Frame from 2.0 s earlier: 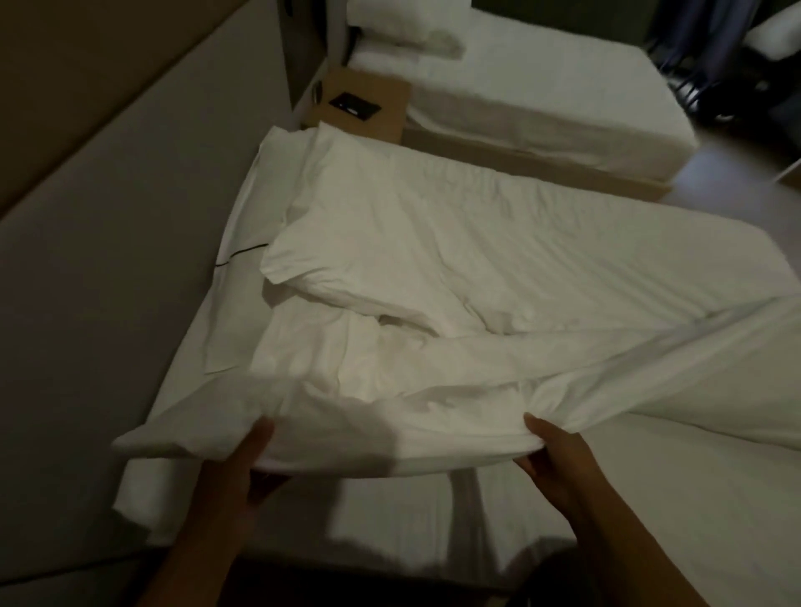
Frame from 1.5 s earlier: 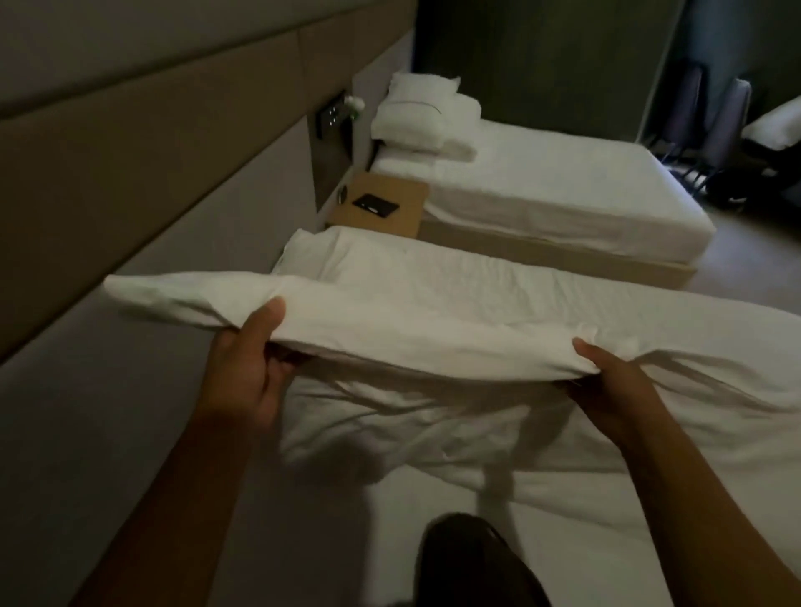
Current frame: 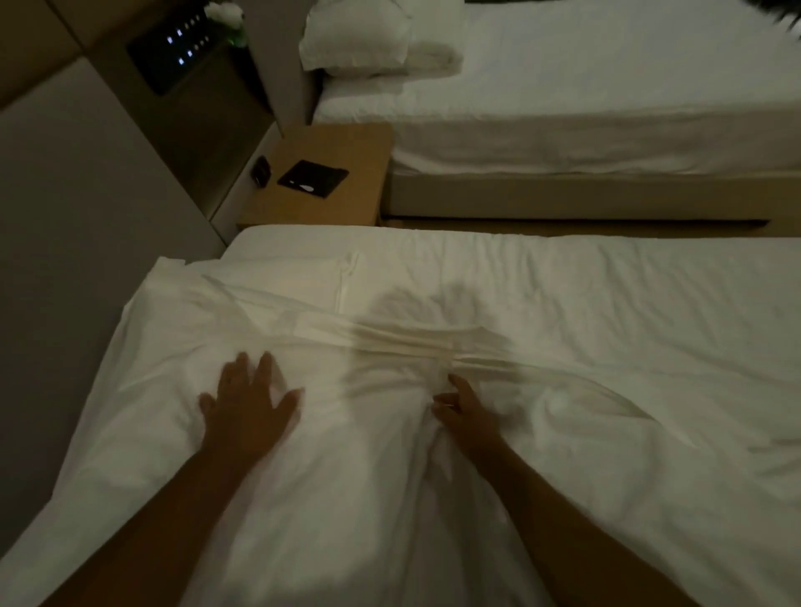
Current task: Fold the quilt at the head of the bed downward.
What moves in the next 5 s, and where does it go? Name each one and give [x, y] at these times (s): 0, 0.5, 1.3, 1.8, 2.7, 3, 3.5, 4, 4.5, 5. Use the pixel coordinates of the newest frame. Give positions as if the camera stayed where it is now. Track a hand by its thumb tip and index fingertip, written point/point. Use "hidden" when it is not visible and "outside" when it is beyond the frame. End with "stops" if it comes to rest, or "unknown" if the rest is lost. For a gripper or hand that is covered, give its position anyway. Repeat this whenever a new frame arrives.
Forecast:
white quilt: [463, 457] [566, 448] [566, 448] [586, 446] [591, 461] [610, 458] [472, 452] [383, 421] [365, 453] [318, 407]
left hand: [297, 386]/[266, 350] outside outside [749, 474]/[687, 416] [670, 410]/[636, 401] [693, 426]/[654, 389] [285, 467]/[268, 408] [231, 408]/[205, 370] [249, 386]/[240, 338] [309, 338]/[304, 304]
right hand: [433, 408]/[447, 379] outside outside outside [772, 418]/[798, 412] [783, 413]/[791, 402] [448, 448]/[459, 391] [414, 403]/[427, 362] [380, 399]/[399, 360] [312, 349]/[339, 318]

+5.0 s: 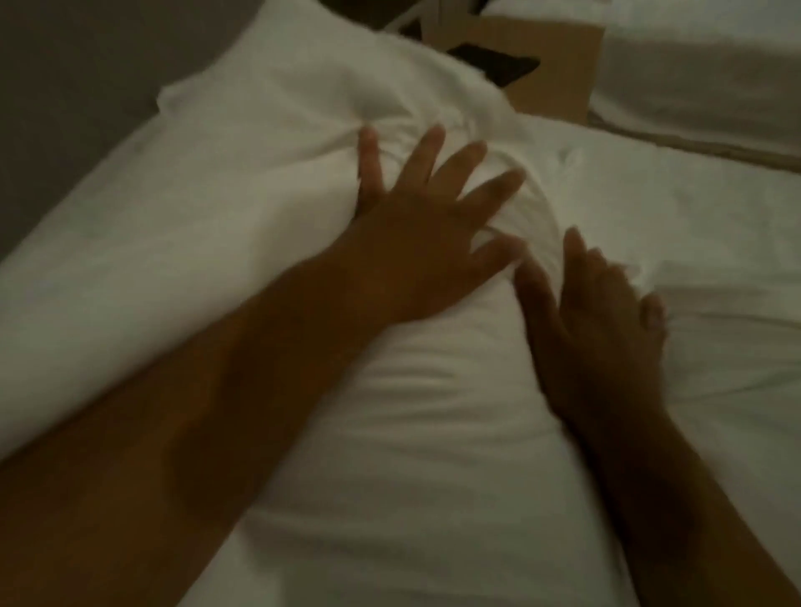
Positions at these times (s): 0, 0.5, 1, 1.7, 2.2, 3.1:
white quilt: [476, 413] [766, 537] outside hidden outside hidden
left hand: [519, 248]/[520, 171] [508, 261]/[502, 182] outside outside unknown
right hand: [528, 272]/[576, 232] [576, 369]/[612, 280] outside unknown

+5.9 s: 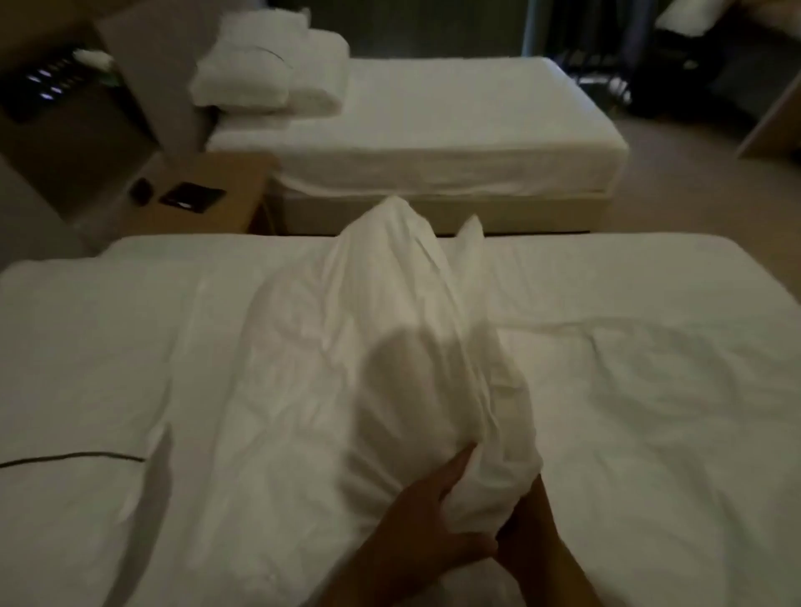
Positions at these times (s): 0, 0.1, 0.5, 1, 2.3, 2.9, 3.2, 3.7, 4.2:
white quilt: [438, 413] [490, 451] [453, 422] stops
left hand: [503, 544]/[476, 437] [528, 581]/[502, 479] [501, 541]/[497, 504] [409, 454]/[392, 420] [361, 351]/[350, 327] [359, 364]/[348, 341] [350, 462]/[339, 433] outside outside

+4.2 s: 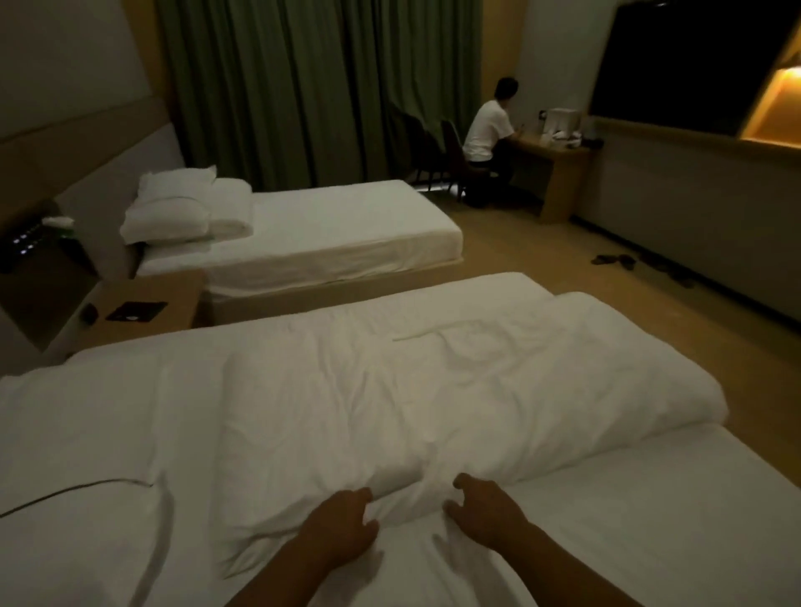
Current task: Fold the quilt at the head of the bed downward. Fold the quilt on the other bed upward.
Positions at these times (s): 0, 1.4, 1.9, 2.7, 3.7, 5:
white quilt: [457, 407] [457, 407] [457, 407] [457, 407] [604, 357] [640, 301]
left hand: [381, 520]/[374, 491] outside outside [748, 294]/[723, 297] [690, 378]/[701, 405] [737, 311]/[739, 334]
right hand: [443, 499]/[455, 479] outside outside [757, 275]/[738, 275] [621, 318]/[593, 320] [636, 271]/[623, 275]

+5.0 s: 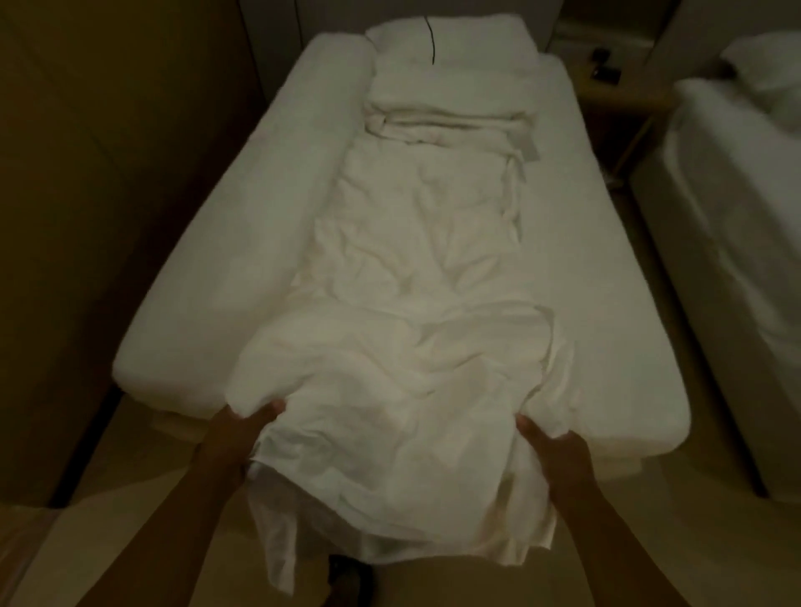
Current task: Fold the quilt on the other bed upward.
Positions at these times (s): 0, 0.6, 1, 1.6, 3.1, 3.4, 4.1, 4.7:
white quilt: [419, 313] [422, 217] [436, 181] [437, 138] [434, 186] stops
left hand: [289, 398]/[271, 393] [277, 178]/[291, 190] [288, 73]/[333, 123] [342, 47]/[366, 74] [406, 161]/[404, 152] [405, 170]/[402, 155] [387, 156]/[383, 148] [425, 182]/[424, 170]
right hand: [518, 417]/[531, 421] [548, 214]/[555, 191] [601, 118]/[533, 152] [551, 70]/[514, 93] [454, 164]/[468, 154] [453, 175]/[467, 168] [468, 167]/[483, 154] [432, 183]/[444, 170]

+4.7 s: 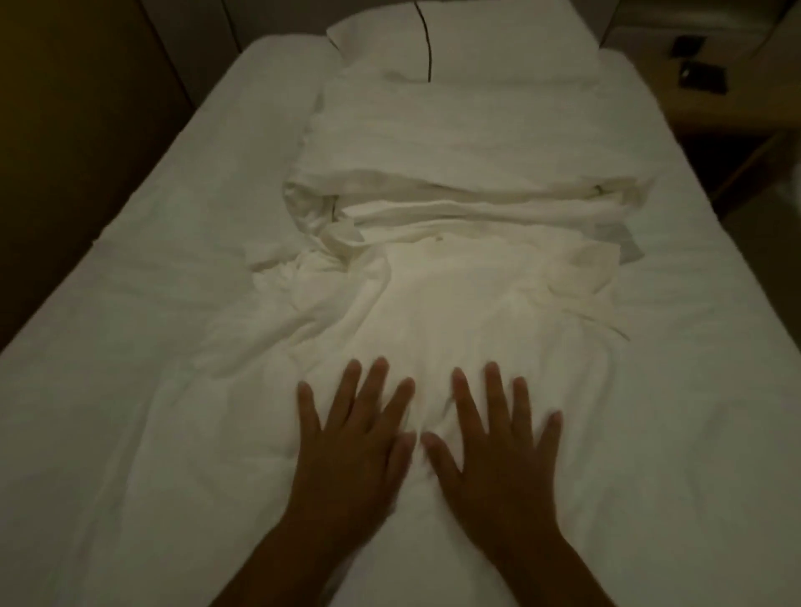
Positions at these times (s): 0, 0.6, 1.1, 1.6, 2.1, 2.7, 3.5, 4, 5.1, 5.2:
white quilt: [432, 313] [432, 313] [432, 313] [432, 313] [425, 375] [435, 238] [452, 218] [497, 72] [453, 118] [453, 118]
left hand: [409, 434]/[408, 382] [392, 461]/[387, 417] [289, 477]/[272, 424] [238, 500]/[231, 438] outside/[92, 595] outside unknown
right hand: [429, 433]/[460, 374] [445, 457]/[472, 404] [551, 500]/[583, 452] [573, 543]/[644, 491] outside outside [697, 139]/[712, 146] outside [480, 104]/[497, 84] [480, 100]/[497, 83]

